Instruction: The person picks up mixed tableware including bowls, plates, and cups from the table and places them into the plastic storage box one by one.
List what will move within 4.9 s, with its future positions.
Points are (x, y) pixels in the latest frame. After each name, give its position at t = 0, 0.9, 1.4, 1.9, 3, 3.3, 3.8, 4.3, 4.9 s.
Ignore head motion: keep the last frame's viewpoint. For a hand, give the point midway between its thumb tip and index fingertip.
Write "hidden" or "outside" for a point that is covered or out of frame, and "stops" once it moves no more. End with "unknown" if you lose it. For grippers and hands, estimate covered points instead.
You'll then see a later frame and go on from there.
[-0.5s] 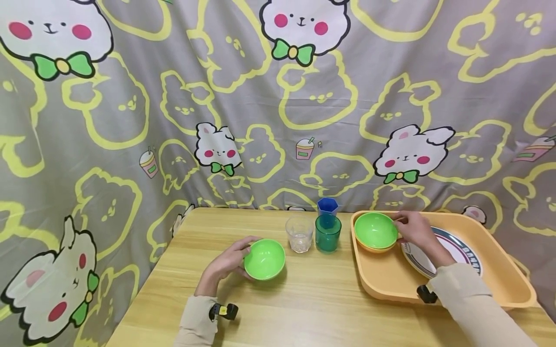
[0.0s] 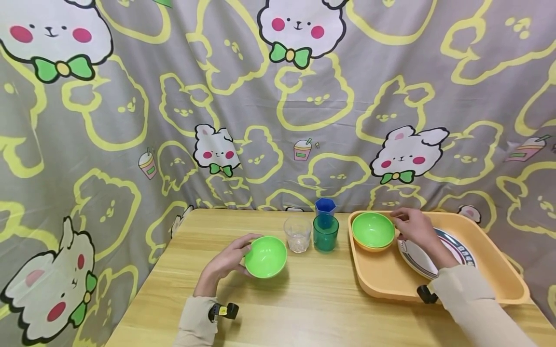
green plastic bowl: (265, 257) (267, 235) (276, 228) (288, 227) (319, 233) (322, 232) (320, 230) (328, 231) (358, 221)
left hand: (258, 243) (255, 225) (264, 219) (274, 217) (304, 220) (307, 220) (304, 219) (311, 222) (302, 221)
right hand: (394, 219) (386, 214) (376, 212) (360, 215) (340, 219) (338, 221) (338, 222) (346, 220) (376, 209)

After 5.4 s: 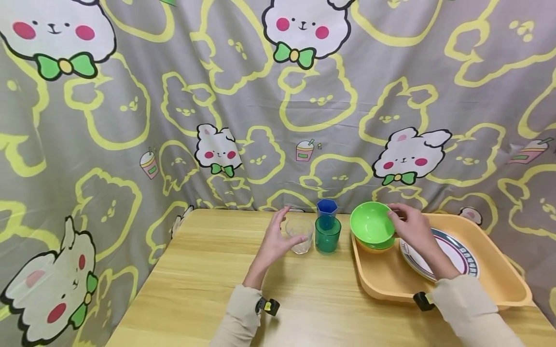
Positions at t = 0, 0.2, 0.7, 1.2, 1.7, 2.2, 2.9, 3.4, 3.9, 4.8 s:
clear plastic cup: (300, 236) (300, 236) (300, 236) (299, 236) (297, 237) (296, 239) (298, 230) (306, 225) (316, 231) (333, 237)
left hand: (299, 222) (297, 225) (296, 228) (299, 233) (300, 233) (300, 232) (301, 223) (307, 220) (313, 224) (326, 230)
right hand: (390, 209) (392, 209) (391, 211) (393, 218) (393, 223) (392, 214) (388, 206) (384, 205) (371, 218) (348, 231)

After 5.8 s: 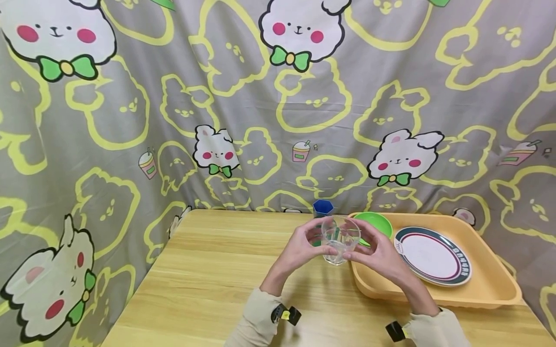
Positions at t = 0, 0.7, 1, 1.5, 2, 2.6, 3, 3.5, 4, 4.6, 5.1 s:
clear plastic cup: (340, 240) (357, 237) (367, 241) (383, 249) (388, 259) (384, 267) (381, 268) (383, 267) (383, 268) (379, 275) (379, 275)
left hand: (337, 235) (340, 231) (336, 229) (327, 226) (321, 225) (319, 226) (320, 227) (323, 229) (325, 230) (322, 227) (319, 226)
right hand: (348, 238) (365, 236) (375, 238) (389, 247) (396, 259) (394, 266) (392, 269) (392, 270) (392, 270) (392, 264) (390, 249)

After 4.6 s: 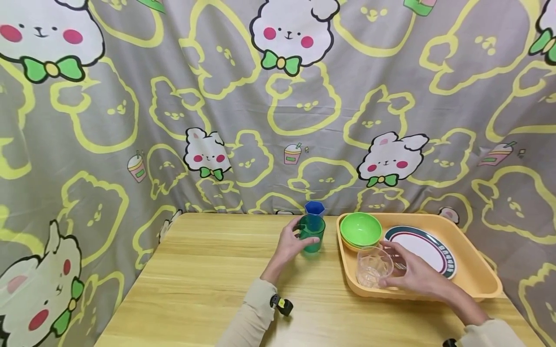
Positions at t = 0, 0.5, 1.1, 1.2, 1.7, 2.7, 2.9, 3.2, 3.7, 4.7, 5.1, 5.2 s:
translucent green cup: (312, 234) (311, 233) (312, 235) (311, 236) (311, 236) (323, 241) (323, 241) (323, 242) (331, 242) (368, 240) (375, 243) (377, 245)
left hand: (314, 228) (311, 227) (311, 229) (310, 229) (310, 229) (319, 235) (320, 236) (320, 236) (320, 230) (309, 213) stops
right hand: (382, 262) (380, 248) (365, 238) (361, 236) (347, 233) (332, 237) (332, 238) (333, 238) (340, 238) (377, 235) (385, 243) (387, 246)

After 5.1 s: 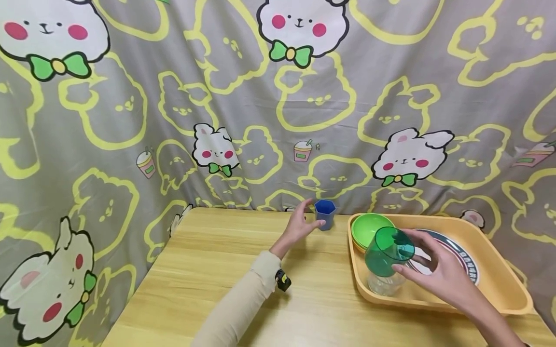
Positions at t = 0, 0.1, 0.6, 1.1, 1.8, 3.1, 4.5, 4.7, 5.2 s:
translucent green cup: (388, 252) (390, 253) (394, 258) (389, 259) (388, 261) (385, 266) (381, 273) stops
blue hexagonal cup: (325, 214) (325, 214) (325, 214) (324, 213) (324, 212) (319, 213) (320, 237) (321, 239) (321, 242)
left hand: (319, 211) (320, 210) (321, 208) (325, 209) (327, 209) (324, 208) (326, 231) stops
right hand: (399, 251) (401, 254) (406, 258) (402, 262) (400, 265) (400, 254) (370, 234) (362, 233) (344, 233)

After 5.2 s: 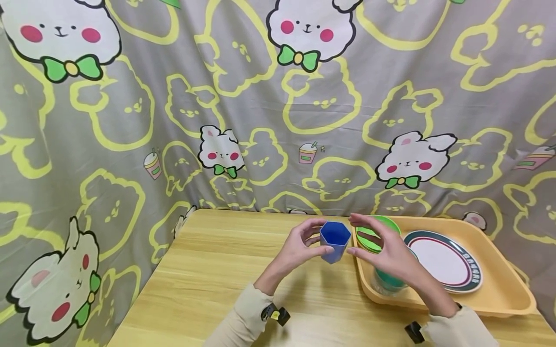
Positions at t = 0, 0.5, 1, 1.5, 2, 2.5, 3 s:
blue hexagonal cup: (334, 241) (337, 243) (347, 241) (380, 237) (406, 238) (411, 246) hidden
left hand: (331, 235) (333, 237) (334, 234) (319, 231) (301, 233) (285, 234) unknown
right hand: (351, 234) (344, 239) (354, 237) (390, 231) (419, 234) (423, 241) unknown

